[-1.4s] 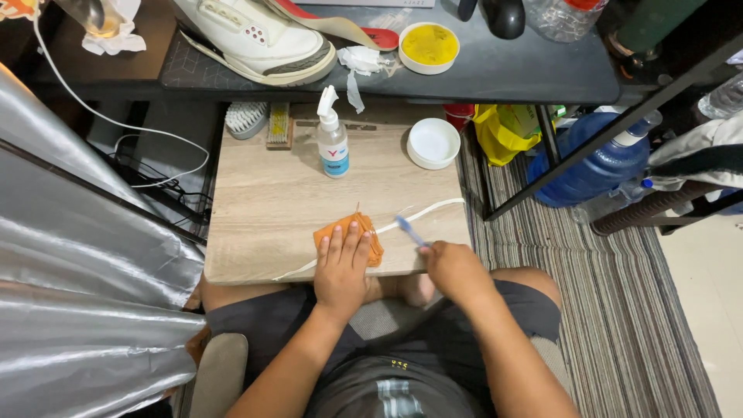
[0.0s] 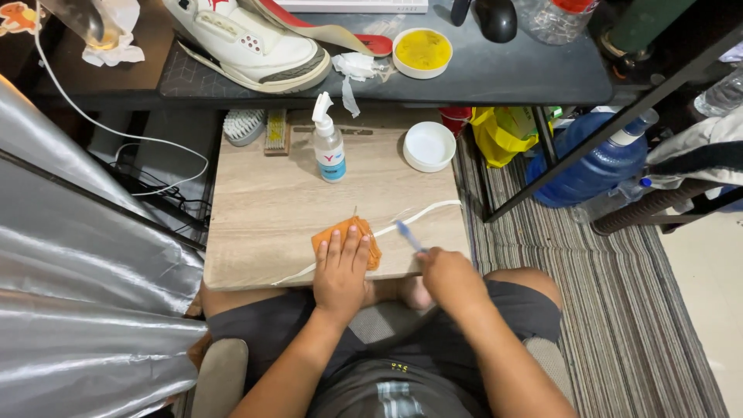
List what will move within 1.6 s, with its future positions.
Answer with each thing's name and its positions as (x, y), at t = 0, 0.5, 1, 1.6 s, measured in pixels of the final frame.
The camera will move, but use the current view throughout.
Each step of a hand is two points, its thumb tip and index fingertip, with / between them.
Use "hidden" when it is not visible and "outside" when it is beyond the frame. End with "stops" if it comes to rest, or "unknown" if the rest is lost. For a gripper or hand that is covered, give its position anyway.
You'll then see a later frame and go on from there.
blue toothbrush: (411, 238) (388, 248) (432, 222) (433, 223)
right hand: (425, 261)/(432, 268) (402, 265)/(414, 278) (441, 244)/(454, 254) (444, 242)/(454, 254)

